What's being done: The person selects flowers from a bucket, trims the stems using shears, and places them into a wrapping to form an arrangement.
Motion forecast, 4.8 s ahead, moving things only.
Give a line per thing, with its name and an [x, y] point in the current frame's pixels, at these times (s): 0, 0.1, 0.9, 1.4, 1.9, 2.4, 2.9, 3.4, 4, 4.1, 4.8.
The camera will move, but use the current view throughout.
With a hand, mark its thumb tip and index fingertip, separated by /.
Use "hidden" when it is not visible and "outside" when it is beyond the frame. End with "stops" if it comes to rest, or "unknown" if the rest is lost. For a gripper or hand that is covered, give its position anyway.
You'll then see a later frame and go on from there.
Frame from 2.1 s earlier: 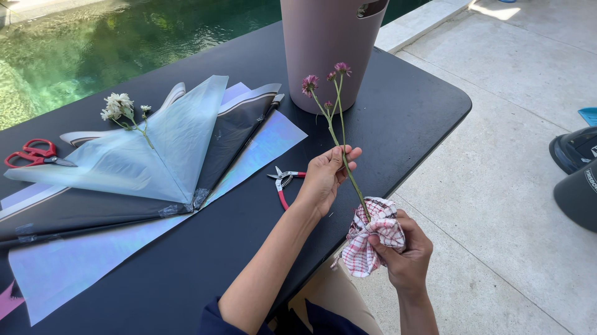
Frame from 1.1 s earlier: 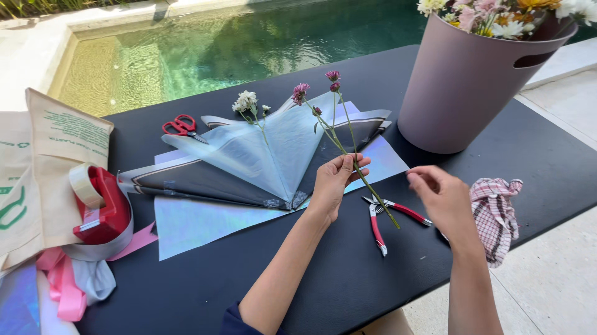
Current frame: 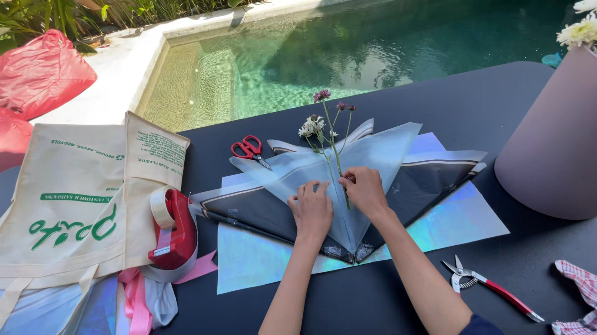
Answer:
purple flower stem: [334, 144] [321, 143] [310, 158] [307, 142] [306, 153] stops
left hand: [324, 195]/[326, 181] [324, 192]/[324, 181] [327, 183]/[323, 175] [323, 174]/[319, 163] [327, 184]/[318, 169] [329, 185]/[319, 170] [328, 186]/[320, 170] [325, 175]/[321, 166] [513, 152]/[519, 145] [576, 137]/[580, 126] outside
right hand: [343, 180]/[342, 181] [338, 178]/[335, 180] [330, 177]/[333, 172] [341, 173]/[340, 169] [334, 175]/[337, 170] [336, 173]/[336, 167] [333, 173]/[334, 167] [350, 163]/[346, 157] [580, 143]/[569, 136] outside outside

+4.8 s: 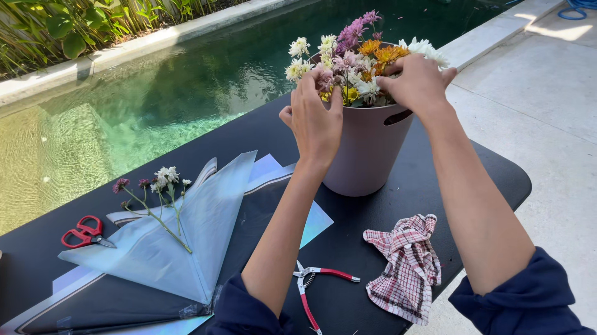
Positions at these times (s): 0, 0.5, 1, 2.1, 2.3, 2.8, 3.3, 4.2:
orange flower stem: [382, 58] [397, 45] [358, 52] [341, 52] [346, 50] [343, 40] [313, 54] [313, 171]
left hand: [339, 91]/[325, 73] [382, 84]/[374, 85] [355, 79]/[350, 80] [356, 58]/[348, 68] [360, 53]/[347, 64] [373, 76]/[336, 51] [348, 59]/[330, 53] [343, 167]/[340, 156]
right hand: [377, 80]/[389, 80] [403, 40]/[412, 47] [390, 66]/[395, 64] [369, 99]/[370, 87] [370, 102]/[370, 94] [372, 77]/[374, 79] [359, 98]/[358, 72] [397, 167]/[393, 165]

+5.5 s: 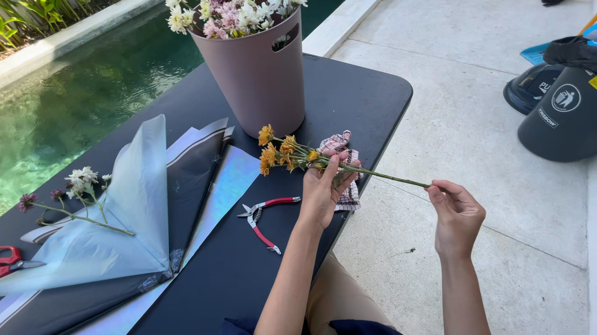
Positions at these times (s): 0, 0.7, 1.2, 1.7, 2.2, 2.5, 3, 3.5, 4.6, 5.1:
orange flower stem: [331, 165] [344, 187] [342, 188] [337, 187] [336, 181] [291, 182] [173, 207] [171, 208] [334, 165] [334, 165]
red-handled pruning shears: [260, 216] [260, 216] [260, 216] [260, 216] [260, 216] [260, 216] [260, 216] [267, 213] [429, 226] [426, 230]
left hand: [335, 158]/[337, 152] [349, 183]/[347, 182] [347, 183]/[346, 182] [346, 183]/[347, 184] [356, 185]/[355, 179] [302, 173]/[301, 167] [182, 195]/[182, 188] [180, 196]/[180, 189] [351, 157]/[349, 154] [352, 159]/[351, 156]
right hand: [428, 190]/[433, 185] [443, 223]/[446, 235] [439, 224]/[440, 213] [432, 223]/[419, 206] [422, 217]/[428, 218] [403, 204]/[403, 199] [253, 221]/[265, 189] [270, 223]/[275, 198] [422, 226]/[418, 216] [423, 229]/[419, 226]

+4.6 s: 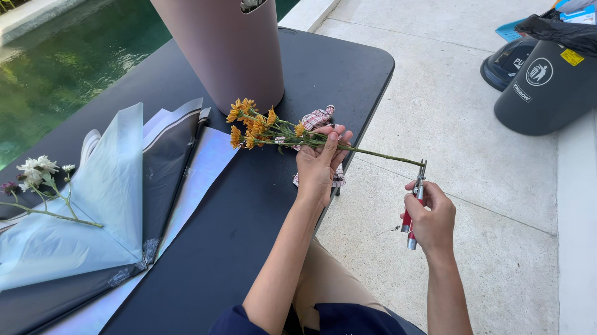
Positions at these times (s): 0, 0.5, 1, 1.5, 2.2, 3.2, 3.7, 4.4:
orange flower stem: [317, 141] [316, 142] [171, 155] [180, 156] [250, 135] [266, 127] [252, 126] [229, 130]
red and white checkered cloth: [319, 128] [319, 128] [319, 128] [318, 140] [298, 203] [314, 230] [307, 226] [290, 239]
red-handled pruning shears: [417, 198] [417, 201] [299, 199] [255, 215] stops
left hand: [334, 133]/[332, 130] [335, 134]/[334, 132] [192, 140]/[190, 136] [188, 144]/[191, 143] [288, 153]/[284, 140] [285, 157]/[299, 152] [276, 158]/[290, 164] [246, 147]/[264, 150]
right hand: [408, 201]/[405, 191] [409, 204]/[405, 201] [291, 208]/[302, 181] [297, 157]/[303, 132] [284, 189]/[281, 188] [313, 202]/[305, 204] [300, 207]/[294, 208] [280, 218]/[268, 212]

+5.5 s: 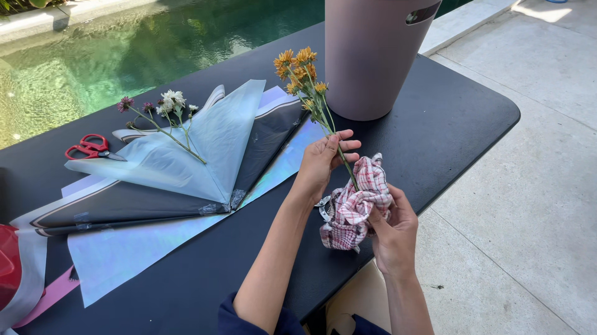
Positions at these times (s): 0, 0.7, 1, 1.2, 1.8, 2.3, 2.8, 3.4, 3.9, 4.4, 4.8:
orange flower stem: [326, 124] [342, 121] [294, 119] [274, 116] [172, 119] [191, 99] [204, 122] [201, 120] [190, 119] stops
red and white checkered cloth: [357, 205] [355, 221] [364, 232] [384, 199] [386, 185] [386, 185] [386, 185] [386, 185] hidden hidden hidden
left hand: [333, 134]/[349, 131] [348, 141]/[364, 144] [306, 123]/[324, 128] [281, 119]/[298, 117] [197, 131]/[213, 128] [186, 146]/[187, 139] [201, 155]/[202, 155] [204, 156]/[207, 158] [124, 181]/[123, 173] [1, 303]/outside [30, 285]/[17, 275]
right hand: [367, 208]/[377, 183] [359, 185]/[354, 182] [360, 212]/[369, 210] [378, 174]/[391, 167] [219, 165]/[217, 168] [212, 134]/[211, 135] [218, 151]/[221, 151] [210, 149]/[218, 149] [147, 165]/[150, 169] [34, 288]/[12, 269] [13, 279]/[19, 260]

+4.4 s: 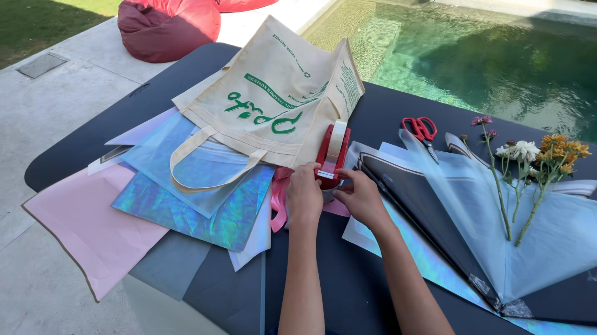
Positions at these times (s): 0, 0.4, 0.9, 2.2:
left hand: [314, 182]/[311, 162] [329, 187]/[329, 174] stops
right hand: [334, 195]/[334, 171] [338, 184]/[343, 172] [341, 170]/[336, 176] [340, 194]/[339, 194]

